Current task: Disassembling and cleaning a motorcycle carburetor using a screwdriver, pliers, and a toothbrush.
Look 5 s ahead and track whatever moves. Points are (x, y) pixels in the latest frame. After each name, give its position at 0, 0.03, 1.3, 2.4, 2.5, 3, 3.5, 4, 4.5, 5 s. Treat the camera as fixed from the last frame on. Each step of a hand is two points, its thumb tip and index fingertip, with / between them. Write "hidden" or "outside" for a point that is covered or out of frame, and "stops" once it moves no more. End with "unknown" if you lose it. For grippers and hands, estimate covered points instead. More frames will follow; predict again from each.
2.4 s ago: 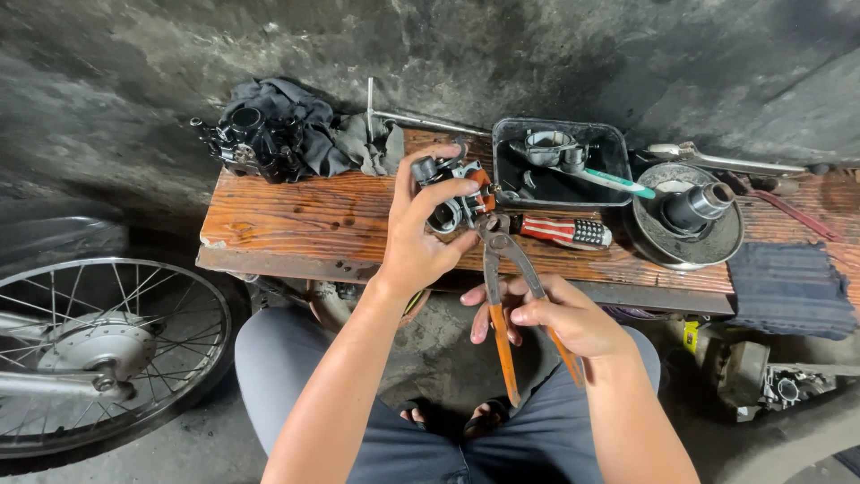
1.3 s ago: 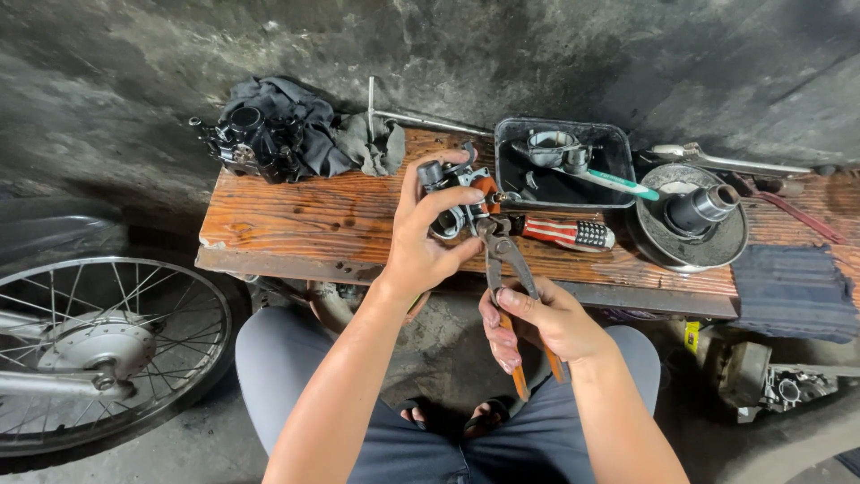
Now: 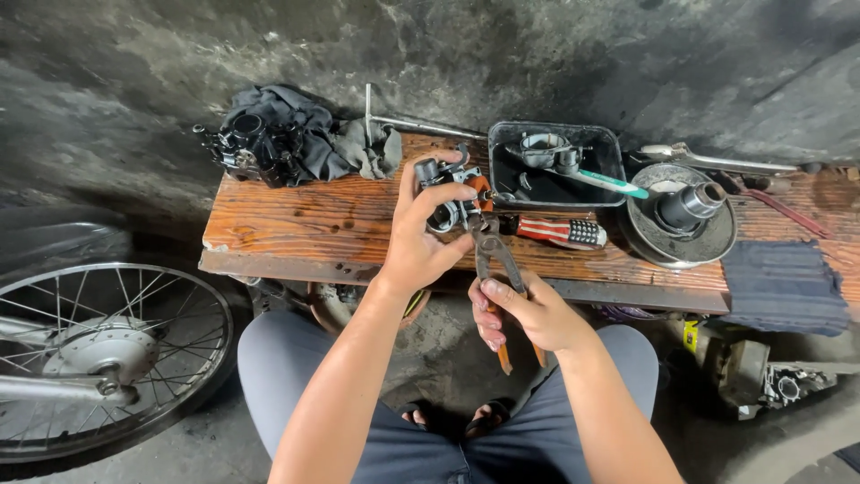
metal carburetor body: (447, 195) (448, 195) (449, 193) (464, 197) (463, 197) (461, 198) (427, 181) (399, 178) (406, 180) (425, 185)
orange-handled pliers: (503, 280) (503, 280) (503, 275) (500, 288) (500, 288) (499, 294) (501, 289) (489, 264) (548, 236) (634, 114)
orange carburetor float: (480, 190) (480, 190) (474, 184) (478, 193) (477, 193) (474, 195) (435, 170) (407, 168) (411, 170) (432, 175)
left hand: (488, 220)/(472, 194) (487, 219)/(473, 193) (472, 215)/(450, 141) (486, 215)/(489, 165) (485, 216)/(487, 166) (490, 217)/(485, 164) (466, 186)/(437, 140) (440, 177)/(399, 142) (442, 179)/(405, 144) (455, 194)/(428, 151)
right hand: (487, 282)/(486, 311) (488, 282)/(487, 311) (487, 270)/(485, 301) (480, 283)/(482, 317) (479, 282)/(480, 315) (481, 291)/(481, 322) (482, 280)/(477, 315) (462, 237)/(461, 276) (534, 216)/(519, 254) (639, 131)/(644, 106)

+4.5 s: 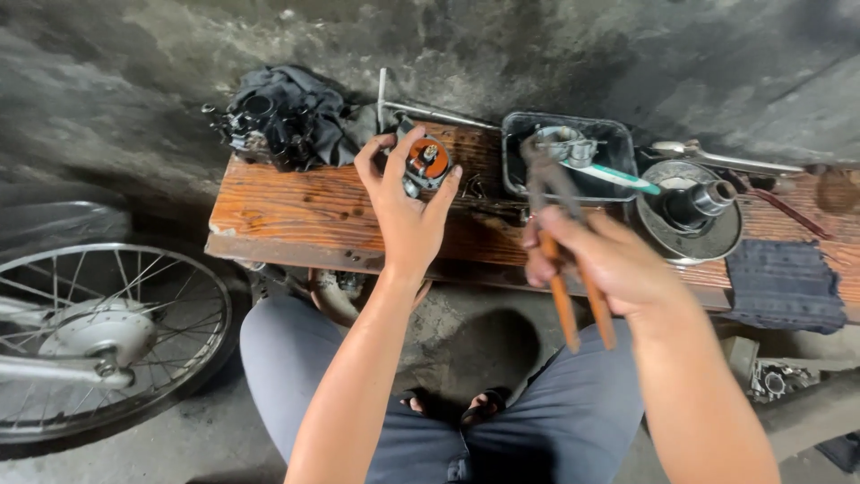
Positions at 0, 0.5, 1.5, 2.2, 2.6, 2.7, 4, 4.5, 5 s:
metal carburetor body: (422, 167) (441, 173) (458, 184) (461, 183) (456, 190) (453, 191) (418, 180) (418, 187) (419, 193)
orange-handled pliers: (562, 229) (647, 111) (654, 142) (665, 135) (684, 125) stops
orange carburetor float: (427, 157) (448, 163) (466, 177) (468, 178) (472, 191) (474, 191) (452, 154) (455, 165) (455, 165)
metal T-handle socket wrench: (427, 113) (427, 113) (427, 113) (427, 113) (427, 113) (427, 113) (427, 113) (416, 103) (400, 84)
left hand: (458, 167)/(423, 131) (470, 183)/(446, 139) (487, 193)/(473, 150) (491, 196)/(479, 150) (486, 208)/(479, 159) (483, 210)/(476, 161) (450, 191)/(413, 148) (446, 201)/(420, 174) (445, 202)/(426, 181)
right hand: (551, 208)/(533, 245) (656, 127)/(662, 102) (651, 148)/(649, 137) (663, 125)/(666, 109) (496, 206)/(501, 165) (484, 210)/(487, 162) (484, 177)/(459, 160) (417, 111)/(411, 101) (415, 80)/(413, 82)

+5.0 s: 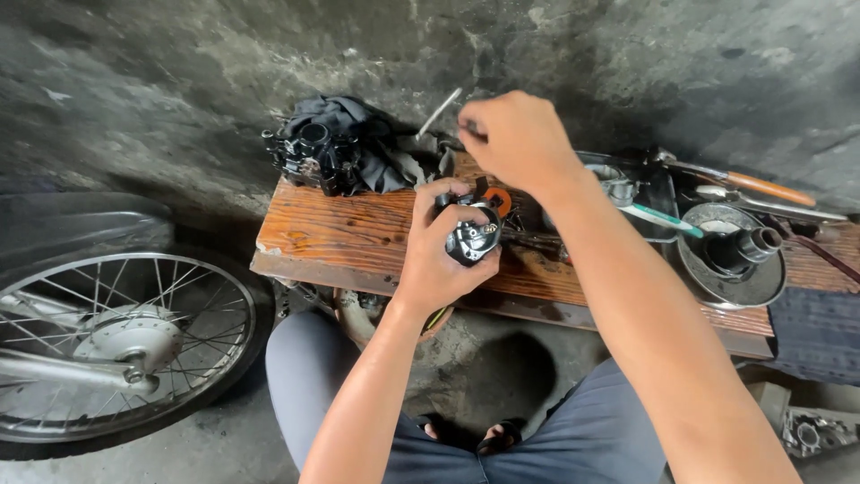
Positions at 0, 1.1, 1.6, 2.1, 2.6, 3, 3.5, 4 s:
metal carburetor body: (470, 234) (476, 227) (478, 225) (484, 230) (486, 230) stops
metal T-handle socket wrench: (454, 125) (606, 248) (589, 274) (586, 279) (587, 283) (591, 288) stops
left hand: (494, 244)/(479, 223) (498, 234)/(501, 229) (495, 241)/(503, 237) (501, 246)/(511, 243) (501, 251)/(504, 249) stops
right hand: (470, 124)/(466, 124) (651, 276)/(628, 254) (617, 293)/(611, 278) (615, 297)/(609, 285) (619, 306)/(615, 295) (623, 307)/(609, 308) (613, 315)/(611, 305) (614, 317)/(612, 308)

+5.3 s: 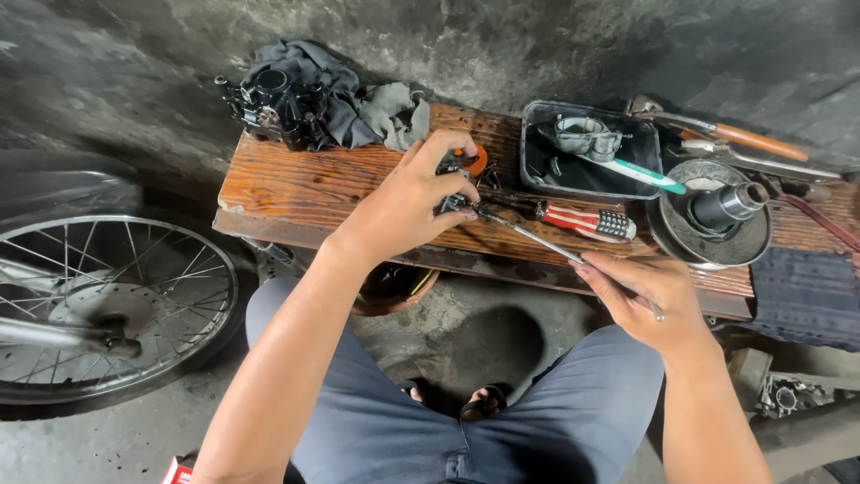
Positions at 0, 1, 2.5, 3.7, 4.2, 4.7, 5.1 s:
metal carburetor body: (454, 184) (452, 185) (444, 193) (464, 201) stops
metal T-handle socket wrench: (560, 250) (577, 144) (437, 89) (443, 98) stops
left hand: (470, 216)/(468, 204) (469, 209)/(475, 197) (475, 211)/(476, 196) (472, 220)/(483, 178) stops
right hand: (585, 277)/(586, 255) (607, 160)/(602, 143) (444, 101)/(433, 63) (488, 213)/(496, 212) stops

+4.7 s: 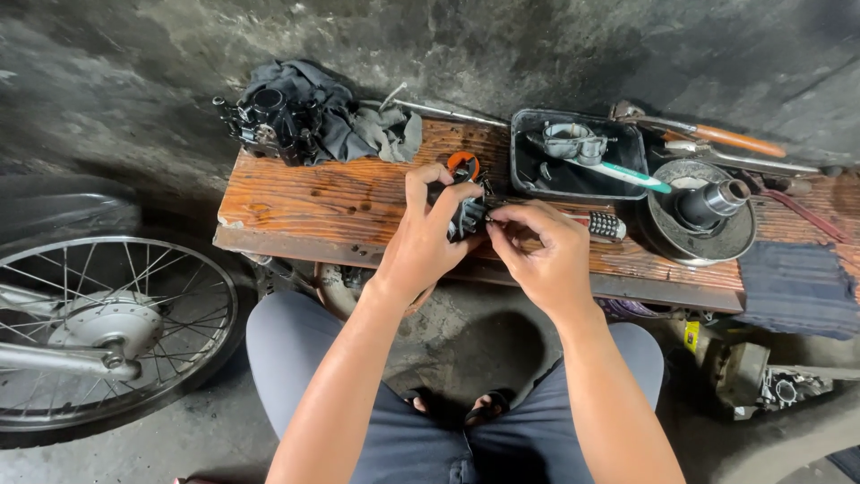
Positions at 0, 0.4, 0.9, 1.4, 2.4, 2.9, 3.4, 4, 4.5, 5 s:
metal carburetor body: (462, 214) (462, 213) (461, 213) (462, 214) (458, 214) (451, 210) (447, 206) stops
green and white toothbrush: (622, 173) (622, 173) (622, 173) (622, 173) (622, 173) (622, 173) (622, 173) (622, 173) (622, 173) (606, 165)
left hand: (470, 229)/(477, 189) (473, 229)/(477, 189) (479, 225)/(476, 191) (473, 229)/(474, 191) (471, 231)/(469, 193) (473, 227)/(462, 181) (471, 218)/(451, 175) (471, 224)/(449, 184) (470, 223)/(438, 179) (470, 224)/(435, 177)
right hand: (488, 222)/(492, 218) (485, 221)/(493, 219) (482, 227)/(498, 216) (490, 222)/(494, 217) (484, 226)/(491, 222) (514, 209)/(519, 205) (488, 202)/(491, 211) (635, 188)/(627, 184) (595, 163)/(604, 135) (623, 173)/(630, 139)

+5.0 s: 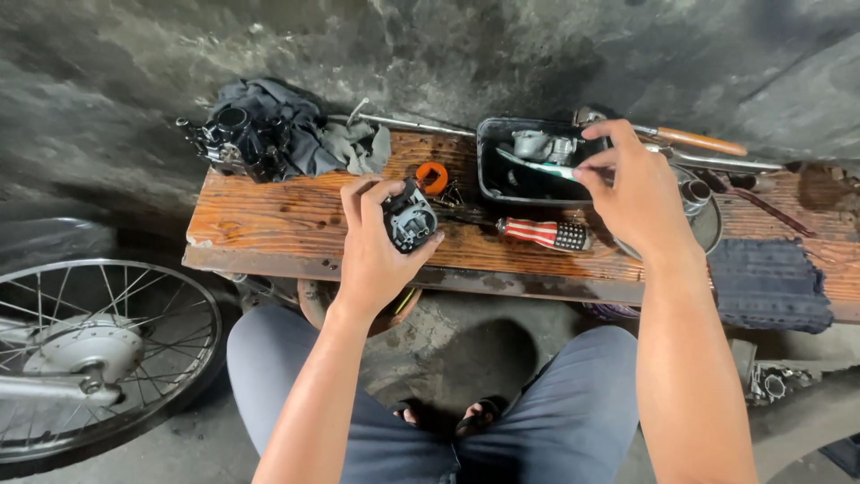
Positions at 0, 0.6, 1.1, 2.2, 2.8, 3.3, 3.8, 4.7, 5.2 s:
metal carburetor body: (408, 219) (403, 217) (409, 219) (515, 163) (510, 163) (511, 159) (511, 138) (513, 154) (516, 152)
green and white toothbrush: (559, 169) (581, 172) (577, 168) (608, 187) (597, 171) (601, 169) (625, 189) (599, 193) (580, 202)
left hand: (437, 233)/(397, 188) (417, 227)/(372, 180) (421, 238)/(403, 216) (534, 183)/(521, 115) (529, 182)/(513, 109) (525, 187)/(505, 111) (513, 164)/(503, 116) (535, 180)/(515, 126) (541, 177)/(515, 129)
right hand: (585, 175)/(589, 141) (592, 193)/(589, 173) (581, 178)/(599, 167) (602, 185)/(600, 182) (631, 189)/(622, 182) (637, 195)/(628, 183) (657, 193)/(650, 196) (631, 221)/(629, 228) (576, 230)/(585, 241)

